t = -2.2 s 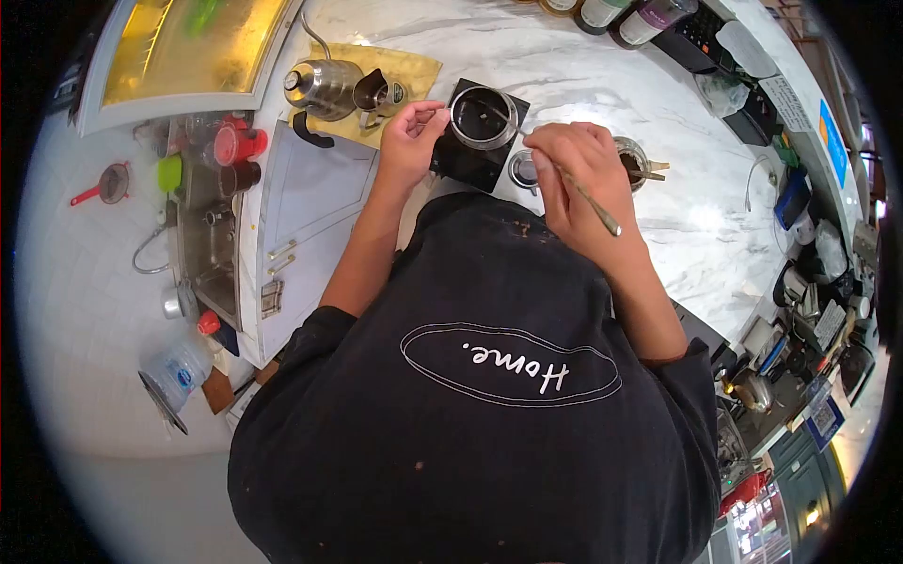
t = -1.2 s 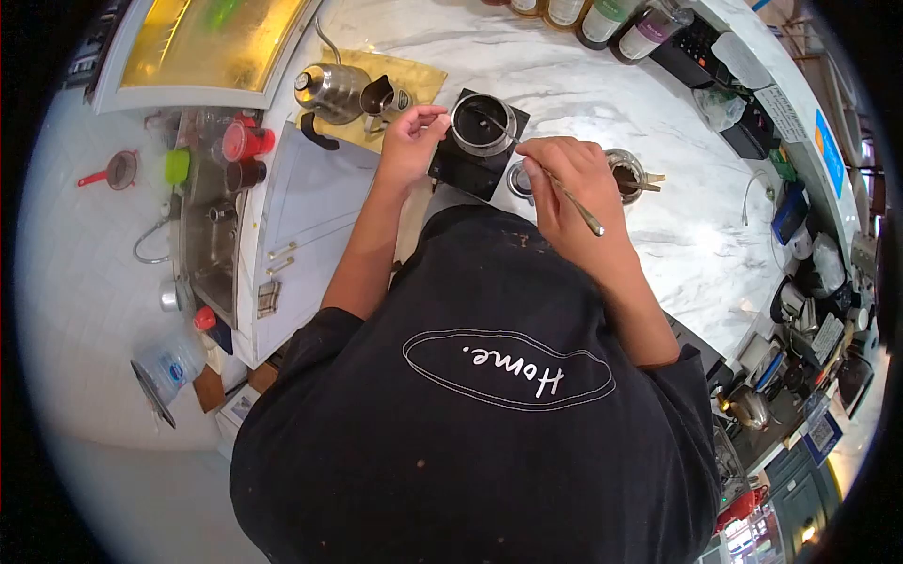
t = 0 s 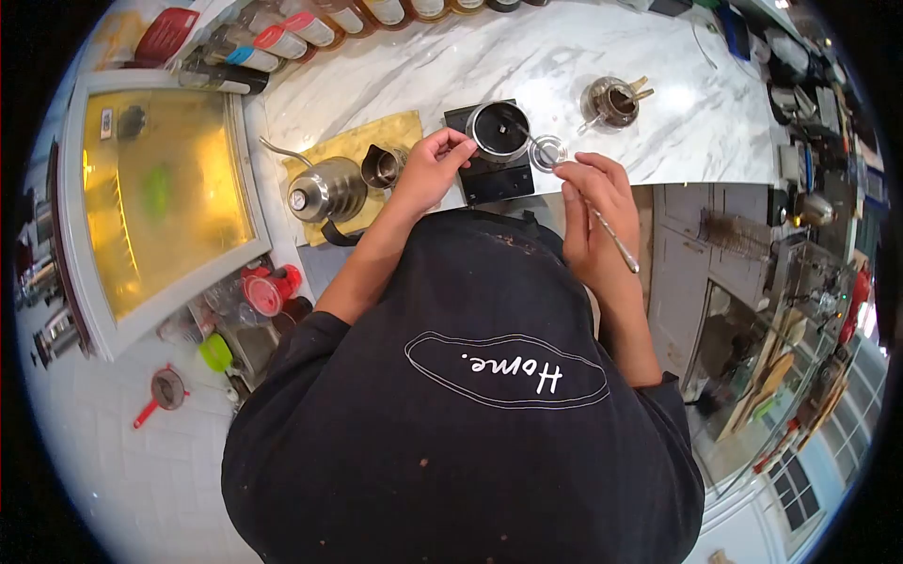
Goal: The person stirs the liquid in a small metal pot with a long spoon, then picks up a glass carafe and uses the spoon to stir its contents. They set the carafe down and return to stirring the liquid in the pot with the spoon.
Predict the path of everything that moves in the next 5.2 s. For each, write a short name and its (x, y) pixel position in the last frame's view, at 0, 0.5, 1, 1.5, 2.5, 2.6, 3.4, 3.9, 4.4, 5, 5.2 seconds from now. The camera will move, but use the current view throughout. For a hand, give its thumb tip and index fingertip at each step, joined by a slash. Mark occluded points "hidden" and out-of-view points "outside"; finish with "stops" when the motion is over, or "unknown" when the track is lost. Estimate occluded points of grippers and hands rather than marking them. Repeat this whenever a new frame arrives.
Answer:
long metal bar spoon: (576, 189) (572, 194) (561, 199) (559, 202) (571, 187) (566, 187) (557, 194) (563, 187) (578, 185) (595, 161) (595, 140)
right hand: (563, 186)/(561, 173) (564, 193)/(562, 180) (559, 197)/(555, 186) (549, 199)/(544, 188) (569, 189)/(564, 180) (563, 188)/(558, 179) (548, 191)/(542, 179) (558, 190)/(554, 179) (573, 188)/(568, 177) (593, 162)/(586, 152) (591, 143)/(584, 133)

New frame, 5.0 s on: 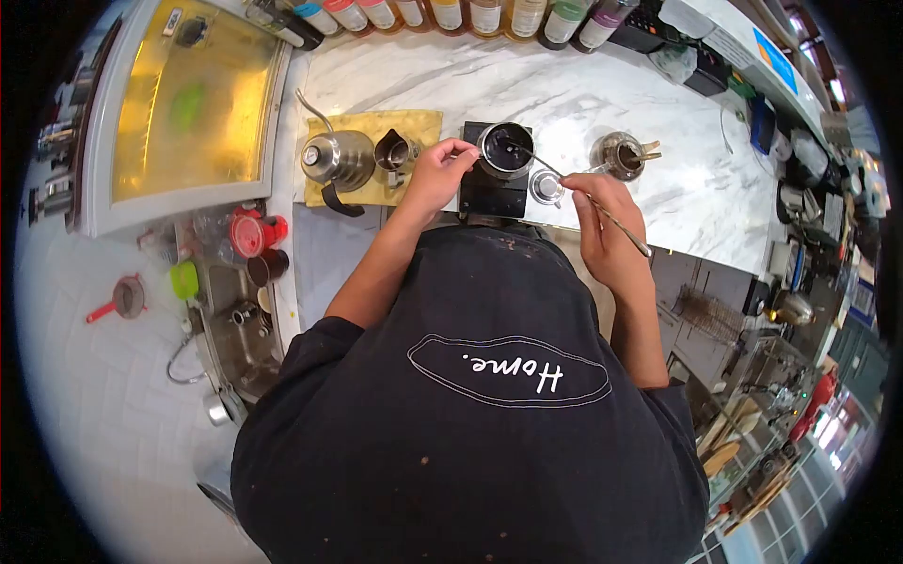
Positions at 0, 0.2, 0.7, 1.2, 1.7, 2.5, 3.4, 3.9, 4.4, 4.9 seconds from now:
long metal bar spoon: (580, 190) (586, 173) (603, 162) (607, 169) (596, 170) (571, 179) (545, 210) (546, 214) (553, 204) (576, 185)
right hand: (578, 190)/(574, 180) (581, 174)/(577, 164) (596, 162)/(591, 154) (601, 167)/(596, 160) (589, 169)/(584, 162) (568, 181)/(563, 172) (539, 208)/(540, 194) (540, 216)/(540, 204) (552, 207)/(550, 196) (570, 183)/(566, 173)

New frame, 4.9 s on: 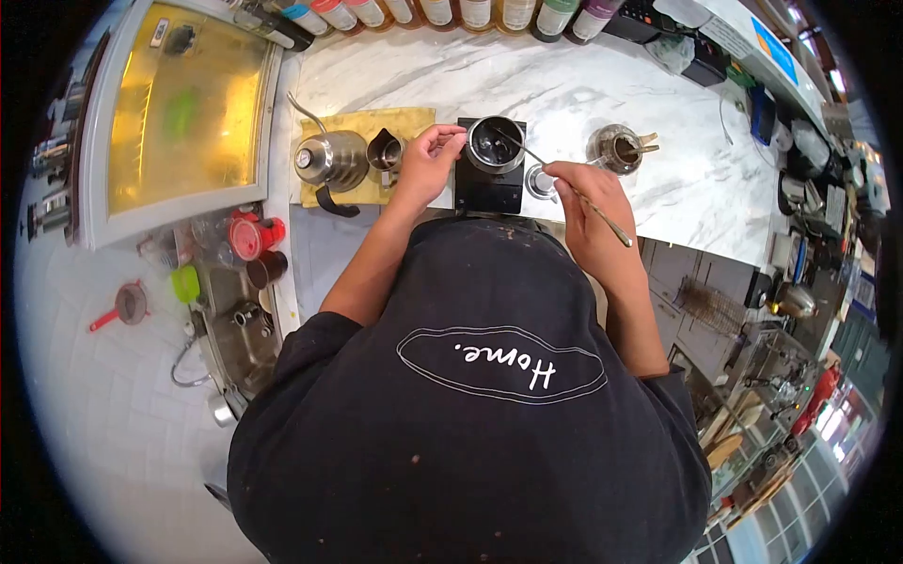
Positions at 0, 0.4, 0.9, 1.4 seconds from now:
long metal bar spoon: (567, 183) (584, 177) (601, 172) (599, 173)
right hand: (561, 181)/(557, 171) (579, 178)/(573, 167) (594, 171)/(584, 161) (590, 171)/(581, 163)

